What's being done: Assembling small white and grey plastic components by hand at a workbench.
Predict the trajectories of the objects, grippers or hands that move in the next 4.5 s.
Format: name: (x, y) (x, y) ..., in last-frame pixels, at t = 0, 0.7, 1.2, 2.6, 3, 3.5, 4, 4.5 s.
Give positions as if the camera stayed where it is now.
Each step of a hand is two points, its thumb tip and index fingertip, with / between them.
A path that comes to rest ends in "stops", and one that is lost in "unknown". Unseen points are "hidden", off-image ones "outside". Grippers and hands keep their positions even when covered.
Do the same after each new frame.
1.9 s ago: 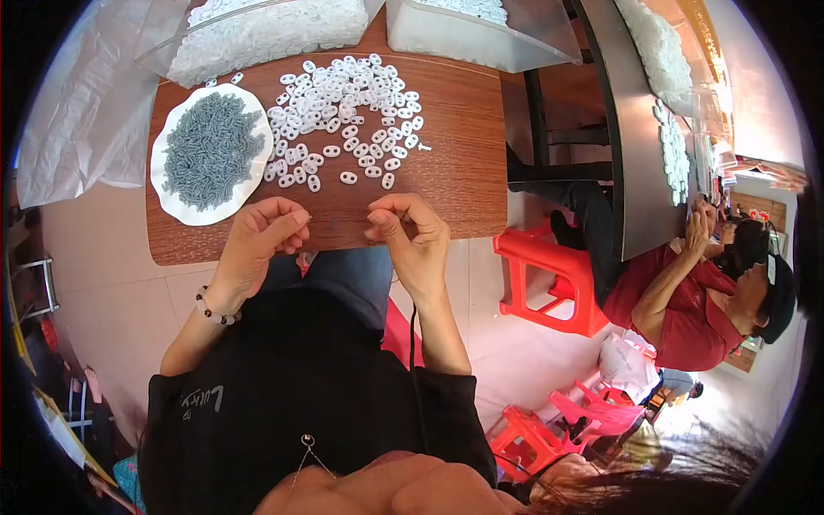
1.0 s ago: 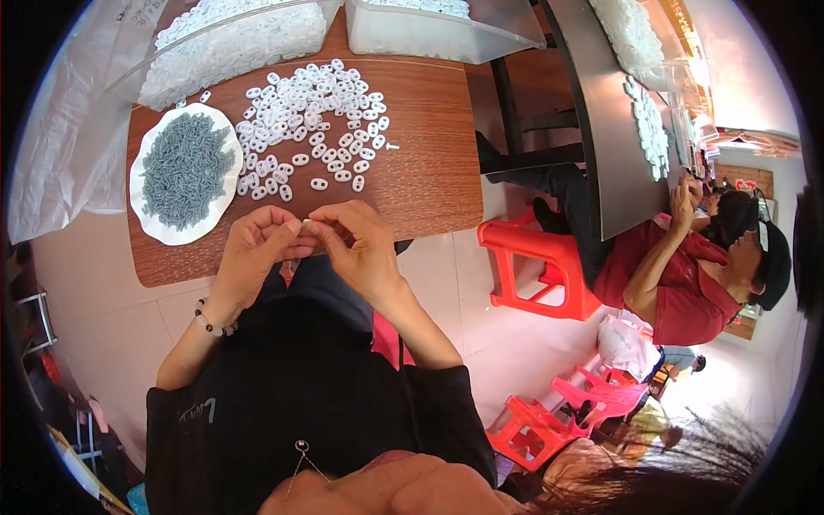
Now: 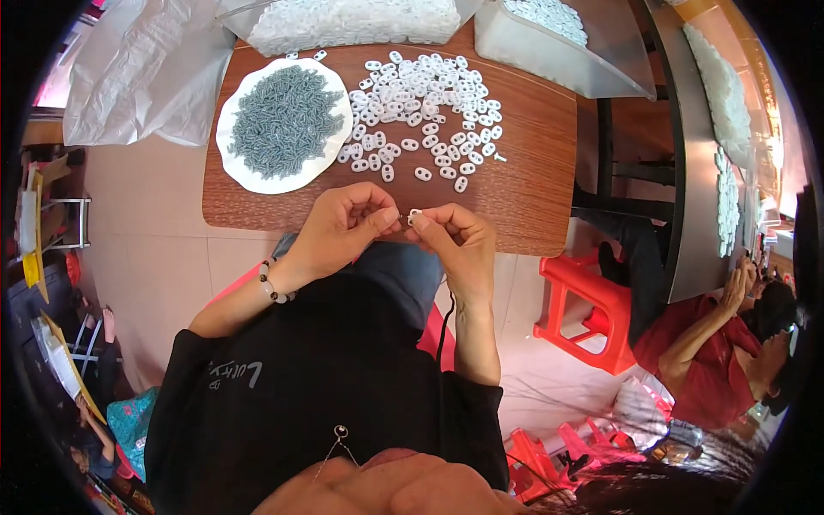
white oval two-hole plastic piece: (415, 216) (412, 216) (407, 217) (405, 209) (434, 213) (444, 225) (443, 218) (427, 196)
small grey pin: (403, 218) (402, 218) (399, 217) (396, 209) (423, 210) (434, 222) (435, 214) (418, 193)
white oval two-hole plastic piece: hidden hidden hidden hidden hidden hidden (393, 163) (405, 214)
left hand: (393, 213)/(394, 214) (394, 216)/(395, 220) (394, 215)/(396, 221) (381, 198)/(394, 210) (387, 182)/(389, 162) (389, 165)/(391, 147) (392, 159)/(392, 160) (398, 209)/(405, 202)
right hand: (419, 218)/(415, 217) (416, 219)/(413, 220) (412, 221)/(411, 220) (410, 210)/(407, 211) (438, 214)/(433, 216) (449, 227)/(446, 227) (449, 218)/(444, 219) (435, 197)/(429, 196)

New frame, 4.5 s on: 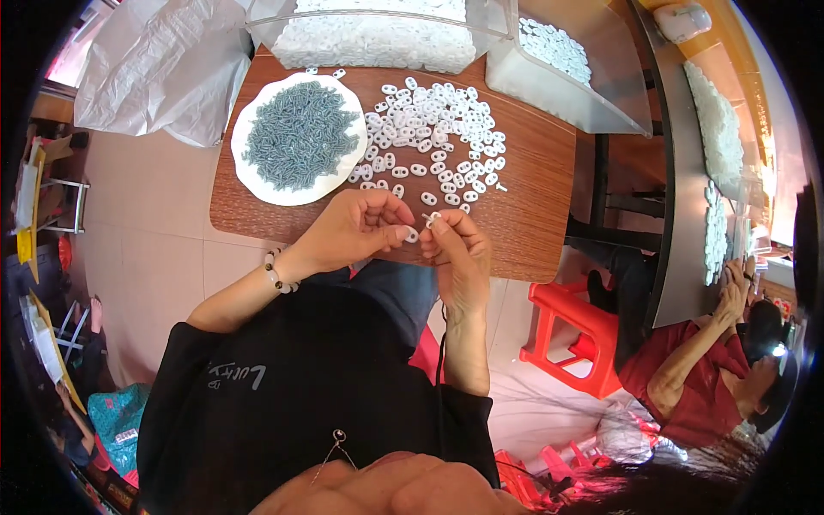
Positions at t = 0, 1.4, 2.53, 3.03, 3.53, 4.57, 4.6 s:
white oval two-hole plastic piece: (433, 220) (426, 231) (420, 233) (409, 236) (409, 242) (400, 262) (399, 263)
small grey pin: (425, 216) (417, 227) (412, 229) hidden hidden hidden hidden
white oval two-hole plastic piece: (411, 236) (399, 220) (402, 223) (402, 230) (403, 234) (403, 252) (405, 253)
left hand: (405, 230)/(411, 223) (390, 217)/(400, 219) (391, 220)/(398, 220) (394, 229)/(402, 228) (397, 233)/(406, 235) (398, 243)/(397, 258) (398, 245)/(396, 261)
right hand: (440, 222)/(434, 220) (433, 232)/(431, 230) (426, 236)/(428, 235) (413, 241)/(417, 239) (412, 246)/(415, 243) (395, 268)/(404, 220) (393, 272)/(401, 219)

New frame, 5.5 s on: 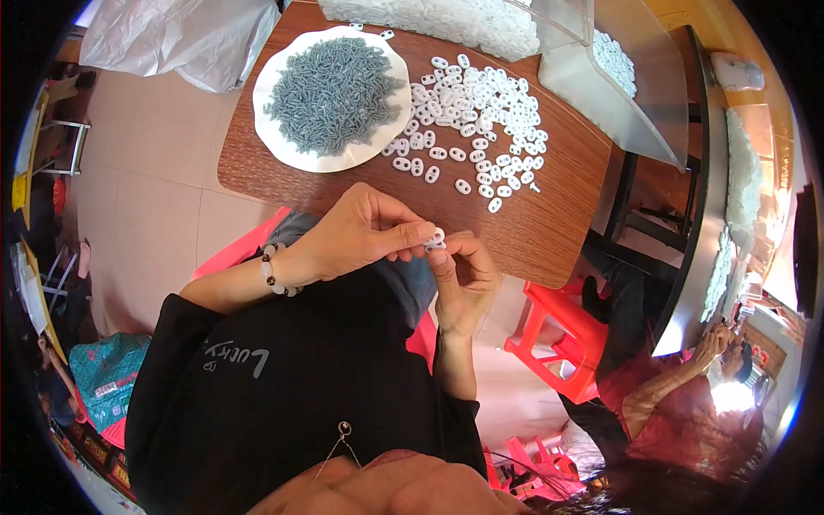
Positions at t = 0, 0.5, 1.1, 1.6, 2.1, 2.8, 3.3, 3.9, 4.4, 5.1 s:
white oval two-hole plastic piece: (435, 245) (432, 247) (431, 246) (432, 248) (436, 250) (433, 261) (434, 265) (435, 271) (440, 268) (449, 227)
white oval two-hole plastic piece: (436, 236) (434, 235) (435, 235) (434, 235) (437, 240) (436, 250) (436, 257) (437, 264) (441, 263) (449, 222)
left hand: (431, 233)/(428, 245) (428, 233)/(431, 241) (429, 233)/(430, 243) (427, 230)/(429, 242) (432, 236)/(433, 248) (429, 244)/(424, 259) (430, 249)/(424, 267) (434, 259)/(426, 279) (437, 259)/(435, 278) (442, 216)/(444, 239)
right hand: (431, 251)/(439, 251) (442, 247)/(438, 254) (435, 249)/(436, 258) (439, 248)/(438, 261) (449, 248)/(443, 262) (437, 265)/(442, 217) (436, 275)/(426, 229) (430, 277)/(424, 240) (433, 274)/(424, 240) (454, 235)/(437, 202)

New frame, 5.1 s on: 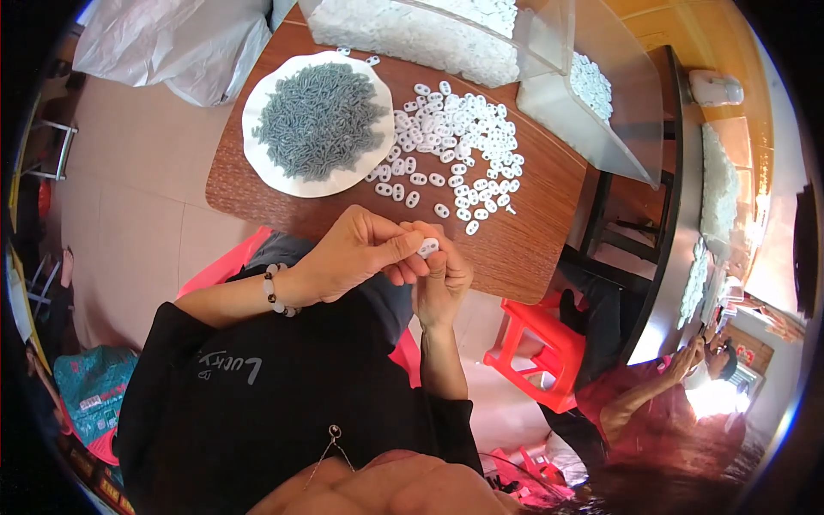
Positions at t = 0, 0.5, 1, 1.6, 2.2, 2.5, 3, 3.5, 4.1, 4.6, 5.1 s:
white oval two-hole plastic piece: (429, 250) (454, 232) (483, 231) (480, 230) (481, 224) (486, 228) (490, 236) (481, 257) (454, 277) (445, 274) (432, 269)
white oval two-hole plastic piece: (429, 246) (453, 228) (484, 227) (481, 226) (481, 222) (487, 224) (491, 232) (481, 253) (455, 274) (446, 270) (432, 266)
left hand: (423, 241)/(424, 262) (445, 217)/(446, 238) (475, 217)/(474, 238) (473, 220)/(473, 238) (471, 218)/(470, 242) (472, 220)/(476, 244) (477, 228)/(482, 248) (468, 243)/(468, 268) (464, 256)/(443, 285) (454, 258)/(435, 281) (434, 253)/(424, 276)
right hand: (434, 258)/(417, 226) (473, 242)/(450, 207) (496, 242)/(481, 203) (485, 235)/(476, 208) (490, 231)/(476, 207) (499, 231)/(481, 210) (502, 242)/(484, 220) (490, 262)/(479, 238) (448, 283)/(460, 262) (437, 277)/(448, 261) (426, 273)/(439, 255)

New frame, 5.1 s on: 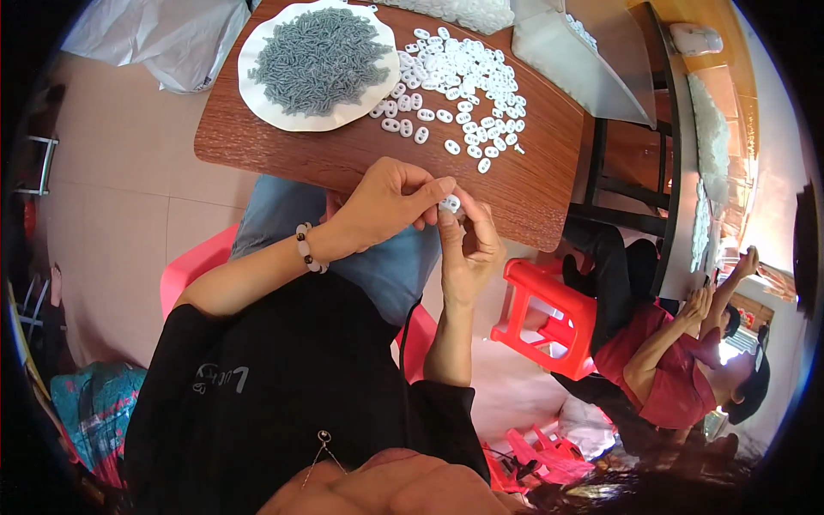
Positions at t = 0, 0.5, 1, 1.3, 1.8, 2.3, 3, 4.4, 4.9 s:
white oval two-hole plastic piece: (449, 206) (415, 208) (429, 205) (429, 212) (430, 221) (468, 215) (466, 211) outside hidden
white oval two-hole plastic piece: (449, 202) (415, 205) (429, 203) (429, 209) (430, 218) (468, 213) (466, 209) outside hidden
left hand: (453, 183)/(441, 214) (418, 189)/(410, 216) (423, 198)/(424, 218) (422, 203)/(426, 227) (422, 209)/(428, 229) (459, 207)/(467, 213) (461, 203)/(461, 216) outside (310, 1)/(297, 16)
right hand: (442, 214)/(455, 191) (413, 217)/(419, 195) (436, 211)/(442, 206) (438, 214)/(442, 213) (441, 223)/(438, 229) (481, 222)/(468, 223) (476, 218)/(464, 221) (444, 216)/(442, 221) (436, 206)/(435, 212)

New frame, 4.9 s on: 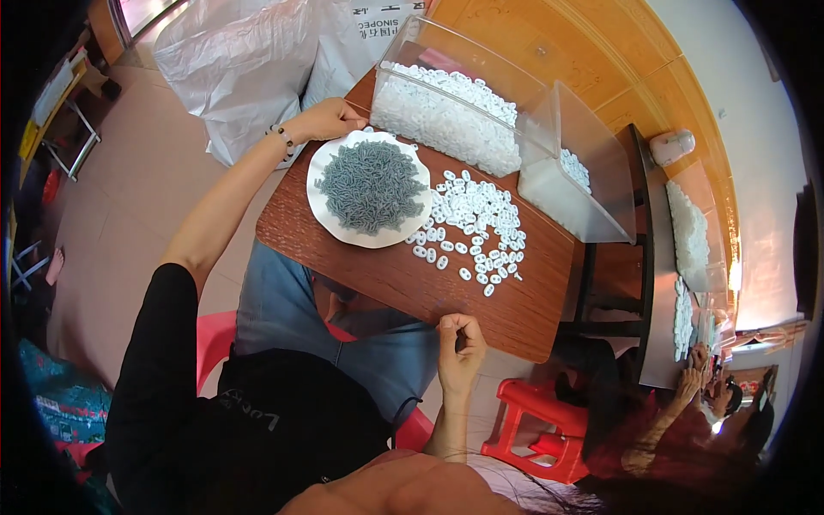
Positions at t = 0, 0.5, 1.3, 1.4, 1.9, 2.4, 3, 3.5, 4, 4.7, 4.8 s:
left hand: (364, 125)/(351, 136) (361, 131)/(359, 130) (345, 134)/(354, 130) (343, 134)/(354, 131) (344, 136)/(355, 131) (347, 138)/(358, 133) (347, 139)/(357, 135) (347, 138)/(357, 135) (346, 132)/(355, 127) (344, 121)/(348, 117) (344, 123)/(347, 119)
right hand: (447, 320)/(446, 325) (455, 307)/(455, 311) (430, 242)/(443, 227) (432, 239)/(449, 216) (401, 234)/(435, 175) (417, 229)/(442, 179) (457, 225)/(461, 202) (459, 205)/(446, 184) (456, 201)/(457, 189) (470, 259)/(472, 250) (464, 267)/(468, 256)

